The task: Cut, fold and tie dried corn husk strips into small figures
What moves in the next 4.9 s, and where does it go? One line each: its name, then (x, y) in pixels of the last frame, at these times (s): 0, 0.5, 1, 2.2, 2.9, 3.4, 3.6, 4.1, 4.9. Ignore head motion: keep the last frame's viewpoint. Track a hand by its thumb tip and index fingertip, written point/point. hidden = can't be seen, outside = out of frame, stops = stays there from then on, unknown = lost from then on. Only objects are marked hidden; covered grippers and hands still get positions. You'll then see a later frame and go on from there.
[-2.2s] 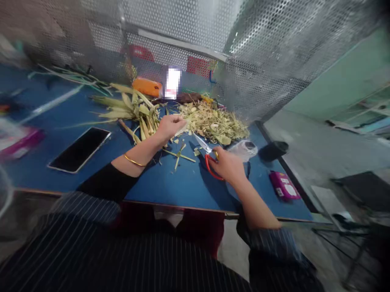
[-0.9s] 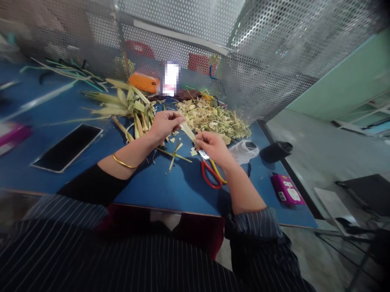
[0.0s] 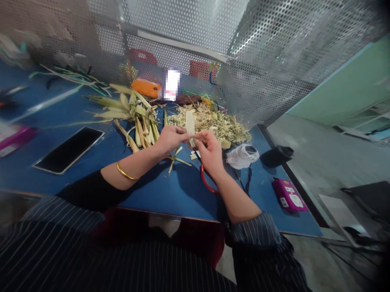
pale corn husk strip: (190, 126) (192, 126) (197, 128) (201, 124) (193, 121) (192, 123) (195, 124) (199, 123) (204, 125)
left hand: (194, 137)/(188, 141) (194, 136)/(188, 134) (194, 138)/(191, 140) (200, 139)/(195, 137) (195, 136)/(190, 135) (193, 137)/(192, 137) (195, 138)/(192, 138) (198, 138)/(194, 140) (204, 140)/(197, 140)
right hand: (195, 140)/(196, 138) (196, 142)/(191, 140) (194, 143)/(190, 145) (198, 139)/(203, 136) (198, 139)/(197, 138) (199, 139)/(194, 140) (199, 138)/(195, 140) (199, 138)/(202, 138) (200, 137)/(207, 135)

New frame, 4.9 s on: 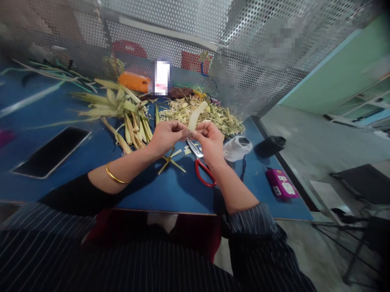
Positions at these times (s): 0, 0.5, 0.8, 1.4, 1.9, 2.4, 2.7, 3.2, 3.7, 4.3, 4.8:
pale corn husk strip: (194, 118) (188, 116) (187, 118) (192, 120) (194, 123) (188, 121) (185, 120) (193, 120) (192, 123) (186, 124) (190, 122)
left hand: (196, 134)/(188, 134) (188, 131)/(184, 137) (188, 131)/(185, 137) (191, 131)/(186, 132) (195, 134)/(189, 133) (189, 132)/(186, 131) (187, 130)/(185, 128) (192, 130)/(188, 132) stops
right hand: (191, 131)/(199, 129) (189, 133)/(188, 135) (190, 134)/(184, 133) (193, 131)/(194, 134) (194, 131)/(200, 128) (194, 131)/(194, 130) (194, 133)/(187, 132) (194, 131)/(193, 133) (193, 130)/(199, 126) (192, 132)/(191, 132) (193, 131)/(192, 133)

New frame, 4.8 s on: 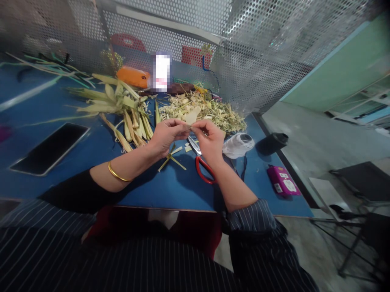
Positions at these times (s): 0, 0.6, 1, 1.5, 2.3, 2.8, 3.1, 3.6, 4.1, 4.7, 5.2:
pale corn husk strip: (191, 118) (193, 122) (187, 119) (190, 119) (192, 124) (189, 121) (191, 121) (188, 125) (189, 126) (188, 126) (187, 123)
right hand: (194, 128)/(193, 129) (194, 128)/(201, 123) (193, 128)/(193, 128) (195, 127)/(194, 130) (194, 128)/(201, 124) (194, 128)/(192, 129) (193, 128)/(193, 132) (192, 129)/(192, 133) (194, 128)/(194, 130) (194, 128)/(199, 129) (193, 128)/(192, 131)

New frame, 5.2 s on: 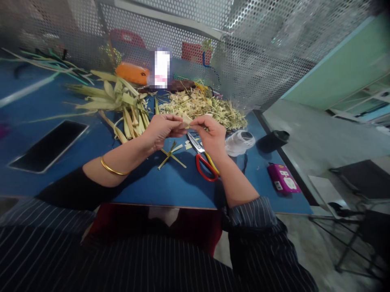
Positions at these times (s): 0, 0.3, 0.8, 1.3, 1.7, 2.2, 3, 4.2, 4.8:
left hand: (189, 124)/(182, 123) (189, 126)/(187, 125) (191, 127)/(189, 127) (189, 125)/(187, 123) (192, 125)/(191, 124) (190, 122)/(187, 127) (192, 126)/(190, 126) (190, 125)/(190, 124) (191, 124)/(189, 127)
right hand: (193, 126)/(193, 128) (194, 126)/(194, 128) (194, 125)/(195, 127) (194, 125)/(194, 127) (196, 125)/(197, 126) (193, 126)/(192, 127) (194, 125)/(196, 127) (194, 123)/(199, 119) (190, 124)/(192, 125)

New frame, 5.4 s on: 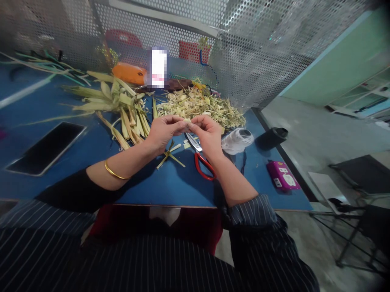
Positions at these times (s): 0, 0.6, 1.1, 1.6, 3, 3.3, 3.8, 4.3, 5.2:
red and yellow handled scissors: (200, 156) (200, 156) (199, 155) (201, 141) (200, 146) (199, 152) (196, 157) stops
pale corn husk strip: (187, 122) (183, 119) (177, 114) (177, 113) (180, 122) (179, 119) (183, 117) (185, 121) (179, 121)
left hand: (190, 123)/(186, 125) (183, 118)/(180, 122) (177, 112)/(175, 116) (174, 111)/(175, 115) (179, 119)/(178, 121) (178, 115)/(177, 119) (184, 116)/(183, 118) (186, 121)/(185, 123) (179, 118)/(180, 122)
right hand: (190, 124)/(192, 125) (189, 132)/(190, 129) (210, 163)/(207, 147) (197, 152)/(203, 133) (197, 148)/(198, 139) (201, 156)/(205, 147) (183, 119)/(185, 119) (186, 124)/(187, 125) (218, 134)/(215, 133)

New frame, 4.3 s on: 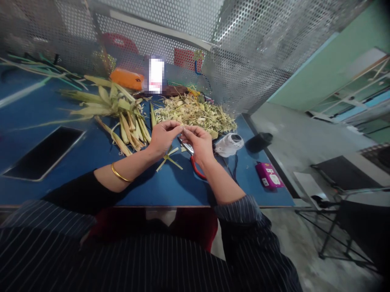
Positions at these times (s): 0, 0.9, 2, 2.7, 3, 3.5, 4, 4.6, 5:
red and yellow handled scissors: (194, 161) (194, 161) (192, 155) (198, 160) (213, 165) (218, 159) (207, 162) (205, 168) (205, 168)
pale corn husk strip: (183, 127) (177, 127) (178, 135) (177, 131) (175, 130) (175, 129) (174, 132) (177, 135) (175, 129)
left hand: (184, 127)/(183, 129) (177, 123)/(178, 127) (178, 133)/(178, 138) (178, 130)/(176, 135) (177, 129)/(176, 133) (177, 131)/(175, 133) (178, 130)/(176, 134) (180, 135)/(178, 137) (174, 129)/(174, 130)
right hand: (184, 129)/(185, 130) (213, 138)/(209, 137) (190, 157)/(188, 149) (207, 167)/(203, 153) (211, 174)/(207, 162) (218, 149)/(213, 155) (209, 166)/(211, 158) (177, 137)/(178, 138) (203, 130)/(201, 135)

